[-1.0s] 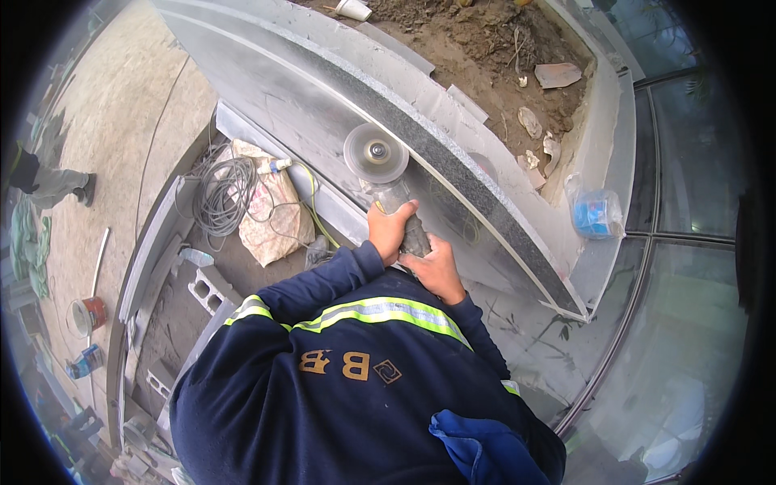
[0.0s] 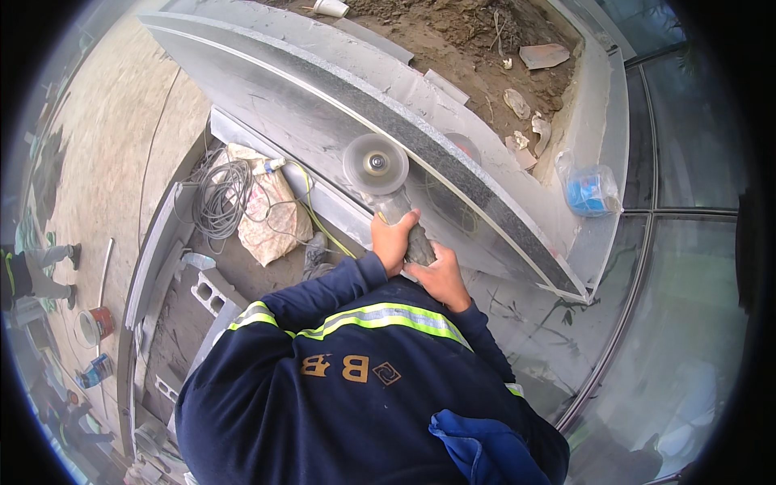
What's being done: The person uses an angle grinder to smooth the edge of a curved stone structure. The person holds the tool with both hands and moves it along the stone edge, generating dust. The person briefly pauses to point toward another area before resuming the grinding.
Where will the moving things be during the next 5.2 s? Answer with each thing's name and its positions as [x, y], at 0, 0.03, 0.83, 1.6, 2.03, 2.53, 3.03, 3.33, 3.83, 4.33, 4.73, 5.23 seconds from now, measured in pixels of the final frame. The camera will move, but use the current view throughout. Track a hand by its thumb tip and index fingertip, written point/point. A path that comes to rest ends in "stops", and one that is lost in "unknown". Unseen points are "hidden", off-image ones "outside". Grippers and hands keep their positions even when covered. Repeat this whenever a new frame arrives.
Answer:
angle grinder: [392, 204] [393, 205] [292, 175] [214, 224] [244, 256] [183, 301] [156, 335] [161, 324] [168, 330] [156, 336] stops
left hand: [415, 213]/[408, 206] [417, 214]/[409, 208] [305, 177]/[315, 171] [233, 225]/[227, 207] [266, 265]/[266, 238] [202, 314]/[207, 284] [199, 345]/[203, 319] [197, 332]/[202, 306] [247, 338]/[243, 337] [246, 357]/[246, 359] [242, 346]/[241, 346] [249, 352]/[248, 353]
right hand: [406, 265]/[413, 248] [406, 267]/[414, 251] [331, 227]/[335, 221] [260, 262]/[256, 254] [291, 294]/[280, 280] [224, 331]/[216, 318] [188, 360]/[184, 347] [191, 353]/[188, 335] [194, 359]/[196, 341] [183, 360]/[187, 347] stops

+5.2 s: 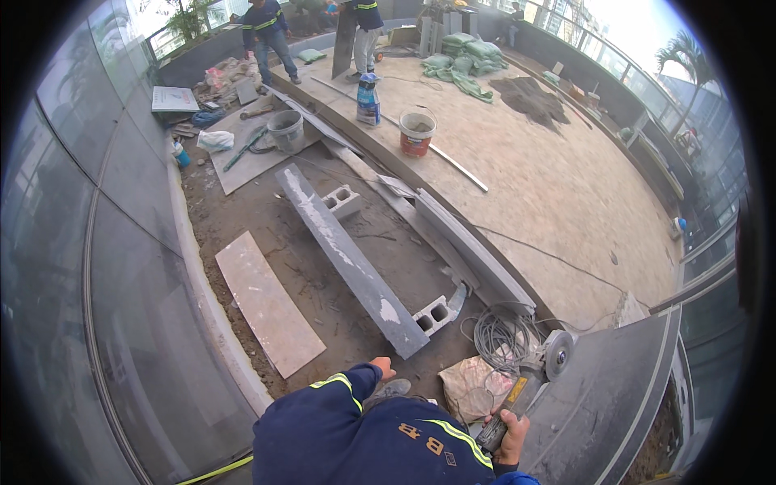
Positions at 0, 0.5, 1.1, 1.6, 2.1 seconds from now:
left hand: [396, 373]/[388, 364] [385, 349]/[382, 340] [319, 172]/[311, 152] [313, 166]/[307, 145] [300, 161]/[294, 140]

